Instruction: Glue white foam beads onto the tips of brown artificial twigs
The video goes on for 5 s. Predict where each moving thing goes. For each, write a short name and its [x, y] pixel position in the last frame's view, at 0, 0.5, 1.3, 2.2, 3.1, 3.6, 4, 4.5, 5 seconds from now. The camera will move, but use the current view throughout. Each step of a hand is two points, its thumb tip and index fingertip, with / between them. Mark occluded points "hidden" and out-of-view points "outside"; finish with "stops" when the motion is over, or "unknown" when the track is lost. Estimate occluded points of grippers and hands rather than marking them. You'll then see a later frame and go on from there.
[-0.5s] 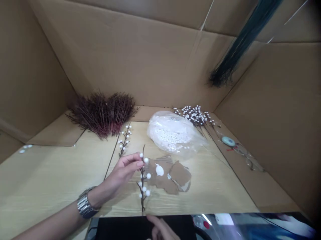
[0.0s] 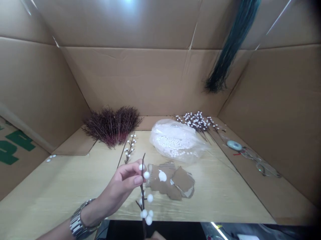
brown twig with white foam beads: [143, 195] [209, 135] [197, 123] hidden hidden hidden hidden hidden hidden
left hand: [144, 179]/[144, 180] [146, 158]/[156, 161] unknown

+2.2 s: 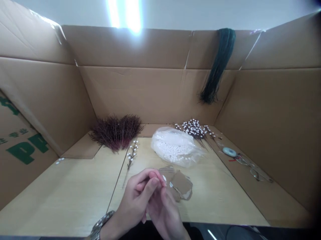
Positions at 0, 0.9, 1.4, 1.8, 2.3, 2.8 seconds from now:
left hand: [159, 176]/[163, 184] [163, 180]/[174, 191] [155, 174]/[167, 184] [152, 172]/[164, 185] [159, 172]/[168, 181] [156, 171]/[167, 175]
right hand: [162, 185]/[146, 176] [173, 198]/[152, 185] [167, 188]/[148, 185] [166, 187]/[146, 184] [169, 186]/[147, 182] [171, 182]/[156, 173]

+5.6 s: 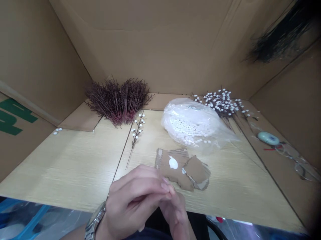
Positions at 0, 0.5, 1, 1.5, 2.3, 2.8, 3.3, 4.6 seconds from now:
left hand: [166, 192]/[172, 189] [162, 191]/[167, 191] [161, 184]/[166, 187] [147, 157]/[152, 164] [158, 164]/[161, 169] [163, 180]/[160, 180] [128, 147]/[128, 156] [132, 113]/[130, 110]
right hand: outside/[148, 191] outside/[149, 193] outside/[161, 188] [181, 203]/[178, 163] [164, 173]/[159, 175] [193, 168]/[193, 173] [258, 179]/[256, 171] [214, 178]/[205, 169]

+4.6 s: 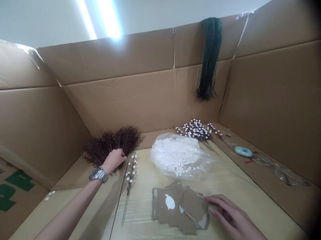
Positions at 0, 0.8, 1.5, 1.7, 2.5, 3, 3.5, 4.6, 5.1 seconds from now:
bare brown twig: hidden hidden [106, 129] [91, 123] [127, 123] [158, 161] [161, 167] [161, 168] [158, 166]
small torn cardboard piece: [194, 206] [194, 206] [194, 206] [194, 206] [194, 206] [194, 205] [191, 192] [177, 195] [189, 185]
left hand: [125, 157]/[124, 154] [121, 144]/[116, 147] [99, 139]/[100, 142] [91, 142]/[96, 141] [124, 139]/[126, 139] [148, 188]/[153, 198] [149, 192]/[154, 206] [149, 192]/[156, 202] [148, 193]/[155, 198]
right hand: [209, 208]/[202, 201] [211, 207]/[205, 202] [210, 206]/[206, 202] [209, 204]/[205, 201] [203, 203]/[201, 191] [194, 208]/[198, 198] [189, 190]/[192, 185] [176, 194]/[179, 194] [187, 181]/[189, 174]

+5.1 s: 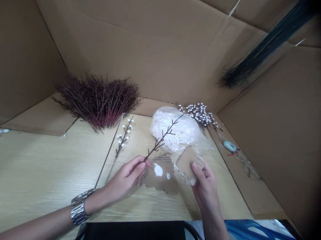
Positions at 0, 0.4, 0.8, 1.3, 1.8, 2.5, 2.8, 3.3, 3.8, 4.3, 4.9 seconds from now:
bare brown twig: [162, 139] [163, 140] [162, 141] [159, 138] [154, 138] [157, 137] [157, 137] [159, 137] [162, 139] [167, 140] [167, 140]
small torn cardboard piece: [189, 165] [186, 162] [181, 166] [183, 166] [184, 166] [184, 166] [184, 166] [184, 166] [184, 166] [179, 165] [180, 165]
left hand: [146, 163]/[150, 168] [146, 167]/[149, 172] [145, 166]/[148, 173] [145, 165]/[147, 171] [145, 165]/[147, 171] [146, 165]/[147, 173] [146, 166]/[146, 174] [145, 165]/[147, 174] [147, 165]/[150, 172] [150, 168]/[151, 173] [150, 169]/[152, 172]
right hand: [192, 162]/[191, 154] [187, 162]/[188, 156] [181, 167]/[183, 164] [183, 167]/[185, 165] [183, 166]/[185, 162] [184, 166]/[186, 162] [184, 166]/[186, 163] [183, 166]/[186, 162] [184, 167]/[186, 163] [179, 166]/[181, 166] [180, 166]/[181, 168]

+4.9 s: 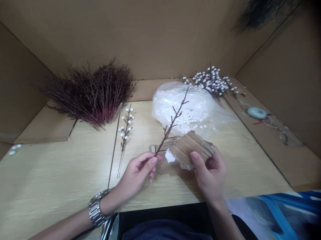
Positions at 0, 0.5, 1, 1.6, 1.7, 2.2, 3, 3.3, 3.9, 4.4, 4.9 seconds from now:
small torn cardboard piece: [192, 150] [195, 149] [193, 146] [193, 145] [191, 145] [198, 144] [201, 141] [202, 141] [200, 141] [204, 131] [203, 130]
right hand: [191, 151]/[194, 153] [194, 150]/[197, 150] [193, 147]/[196, 149] [192, 147]/[196, 149] [191, 147]/[194, 149] [199, 146]/[202, 147] [202, 142]/[203, 144] [202, 142]/[203, 145] [202, 143]/[203, 143] [203, 134]/[208, 135] [198, 133]/[204, 134]

